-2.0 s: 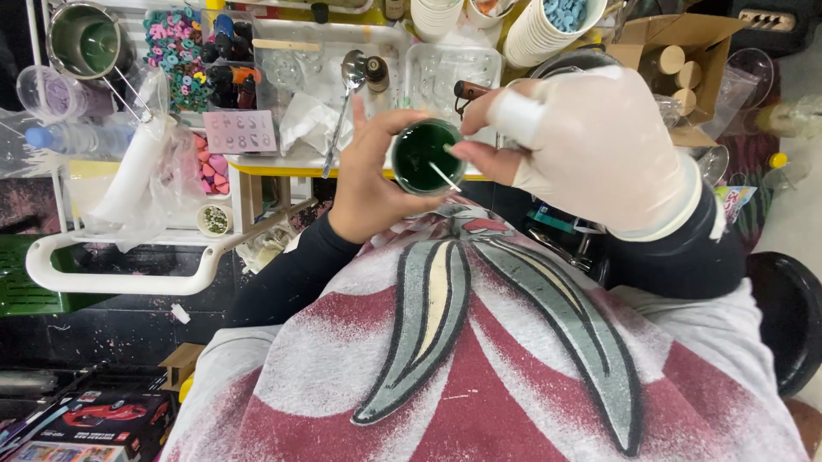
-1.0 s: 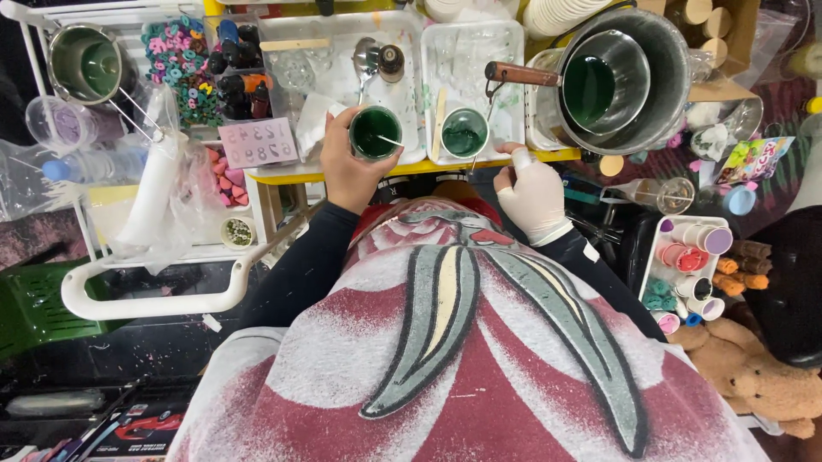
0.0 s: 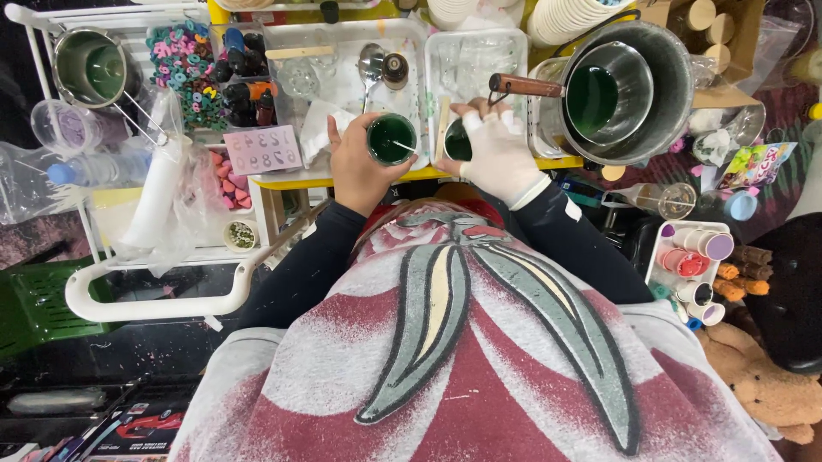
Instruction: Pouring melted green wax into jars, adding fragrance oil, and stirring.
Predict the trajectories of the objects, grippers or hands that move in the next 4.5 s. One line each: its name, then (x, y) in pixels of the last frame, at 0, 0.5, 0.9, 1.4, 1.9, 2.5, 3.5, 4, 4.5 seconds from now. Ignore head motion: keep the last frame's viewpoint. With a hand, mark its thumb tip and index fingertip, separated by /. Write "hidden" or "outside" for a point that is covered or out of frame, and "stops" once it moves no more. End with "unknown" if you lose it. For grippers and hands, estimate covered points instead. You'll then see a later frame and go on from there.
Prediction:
glass jar of green wax with wick: (392, 139) (392, 137) (399, 131) (404, 124) (402, 135) stops
white paper cup of green wax: (461, 140) (473, 146) (481, 153) (487, 164) (429, 155) (342, 132) (349, 138) stops
brown fragrance oil bottle: (396, 71) (396, 71) (396, 71) (396, 71) (396, 71) (396, 71) (396, 71) (419, 69) (458, 65)
left hand: (412, 155)/(379, 118) (416, 159)/(378, 113) (418, 156)/(389, 106) (417, 158)/(395, 91) (387, 197)/(338, 122) (280, 225)/(270, 185) (356, 173)/(345, 159) (391, 179)/(385, 160) (427, 163)/(429, 149)
right hand: (441, 164)/(460, 109) (463, 173)/(467, 112) (474, 180)/(476, 120) (481, 193)/(473, 131) (433, 198)/(403, 119) (355, 160)/(336, 107) (460, 95)/(455, 53) (415, 95)/(402, 53) (437, 88)/(448, 49)

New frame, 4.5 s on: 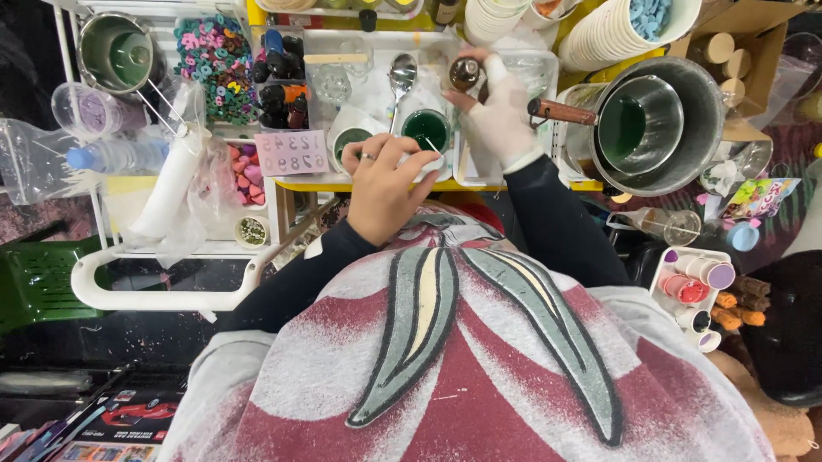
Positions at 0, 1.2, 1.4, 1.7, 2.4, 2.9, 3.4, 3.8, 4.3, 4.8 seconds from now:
brown fragrance oil bottle: (467, 77) (457, 166) (450, 169) (445, 168) (436, 158) (435, 161) (442, 154) (441, 155) (432, 145) (437, 165)
left hand: (431, 171)/(433, 157) (403, 142)/(397, 146) (402, 145)/(395, 152) (401, 146)/(394, 152) (400, 146)/(395, 153) (400, 146)/(394, 151) (401, 147)/(395, 153) (400, 144)/(392, 149) (400, 146)/(393, 151) (402, 137)/(394, 142)
right hand: (445, 97)/(460, 59) (450, 173)/(471, 146) (449, 175)/(463, 144) (448, 171)/(463, 131) (444, 161)/(447, 127) (432, 164)/(458, 127) (437, 155)/(472, 120) (435, 156)/(465, 124) (427, 145)/(458, 113) (433, 164)/(464, 136)

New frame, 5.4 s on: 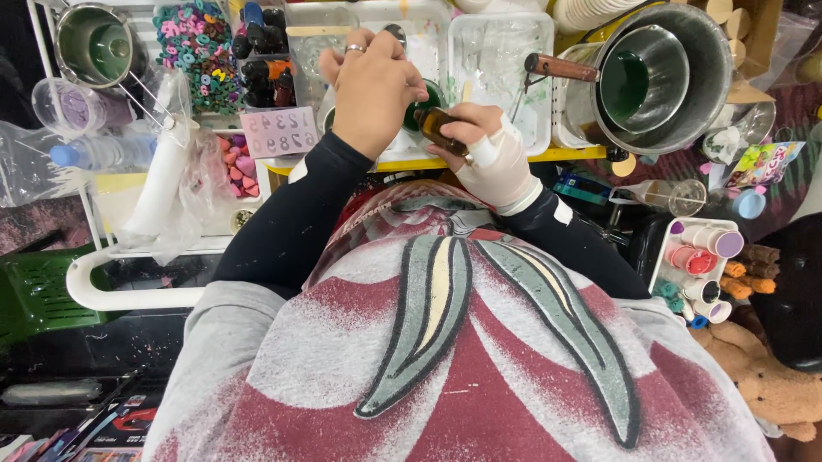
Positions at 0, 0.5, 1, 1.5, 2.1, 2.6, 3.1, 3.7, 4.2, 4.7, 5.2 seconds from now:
brown fragrance oil bottle: (441, 128) (429, 131) (443, 134) (460, 92) (456, 98) (462, 97) (464, 93) (431, 34) (410, 39) stops
left hand: (424, 93)/(416, 92) (422, 91)/(416, 86) (421, 91)/(414, 88) (407, 101)/(401, 102) stops
right hand: (432, 148)/(449, 127) (421, 152)/(425, 138) (436, 149)/(453, 133) (442, 110)/(473, 75) (439, 114)/(474, 81) (486, 91)/(486, 93) (487, 105)/(457, 79) (420, 63)/(434, 19) (431, 66)/(425, 22) (451, 121)/(466, 111) (474, 95)/(499, 77)

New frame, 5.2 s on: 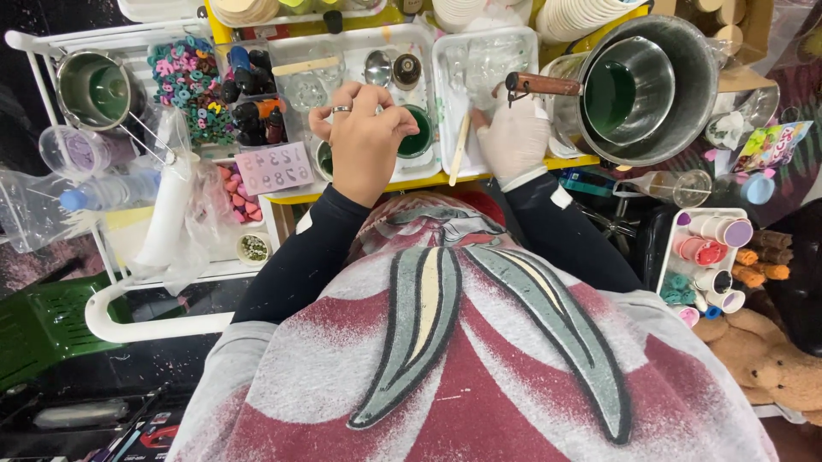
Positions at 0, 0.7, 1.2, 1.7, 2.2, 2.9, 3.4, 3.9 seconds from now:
right hand: (475, 112)/(499, 93) (478, 117)/(492, 98) (488, 118)/(497, 110) (502, 118)/(505, 110) (468, 120)/(478, 110) (422, 124)/(442, 110) (423, 114)/(441, 100) (493, 132)/(497, 110)

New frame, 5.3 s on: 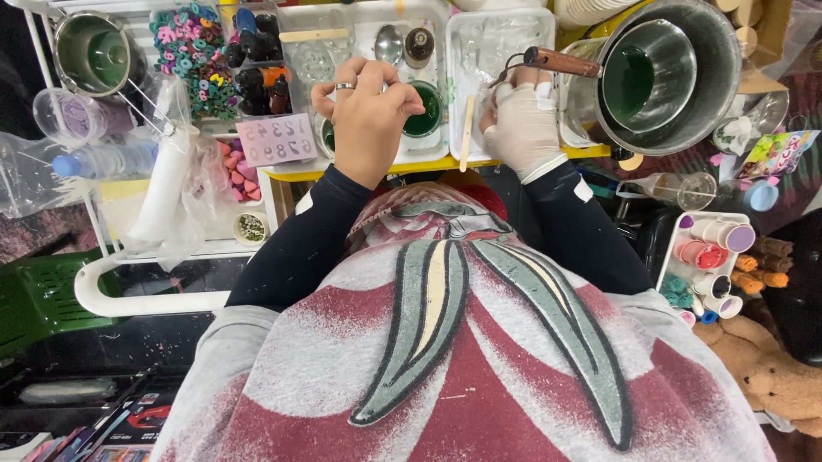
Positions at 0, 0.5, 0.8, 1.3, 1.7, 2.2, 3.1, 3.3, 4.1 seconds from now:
wooden stirring stick: (466, 133) (467, 139) (424, 125) (412, 123) (414, 135) (417, 132) (467, 135) stops
left hand: (421, 100)/(412, 105) (420, 90)/(411, 88) (418, 88)/(411, 87) (419, 88)/(412, 88) stops
right hand: (488, 114)/(502, 102) (450, 137)/(460, 125) (419, 130)/(430, 119) (412, 133)/(422, 117) (409, 146)/(417, 125) (409, 149)/(417, 122) (518, 124)/(533, 100) (523, 125)/(532, 104) (498, 125)/(519, 119)

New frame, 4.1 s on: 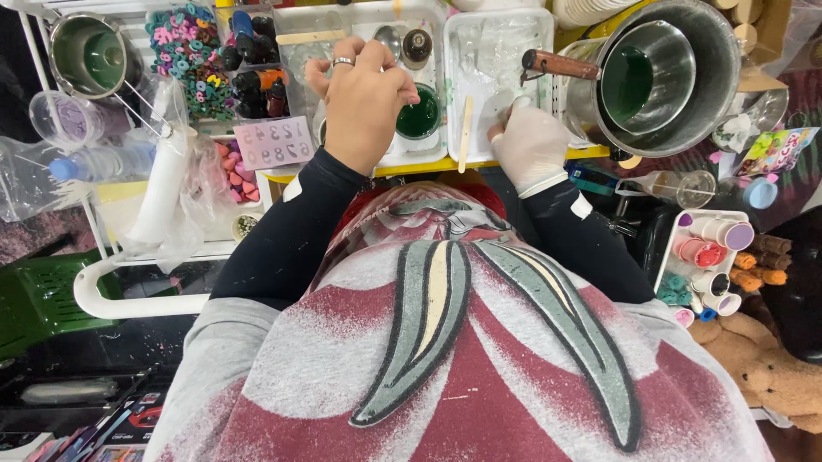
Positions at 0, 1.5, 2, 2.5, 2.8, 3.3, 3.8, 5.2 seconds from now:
right hand: (495, 125)/(515, 118) (406, 147)/(412, 131) (452, 136)/(470, 129) (488, 105)/(520, 92) (492, 90)/(520, 99) (487, 97)/(500, 109) (478, 104)/(499, 95) (492, 123)/(499, 114)

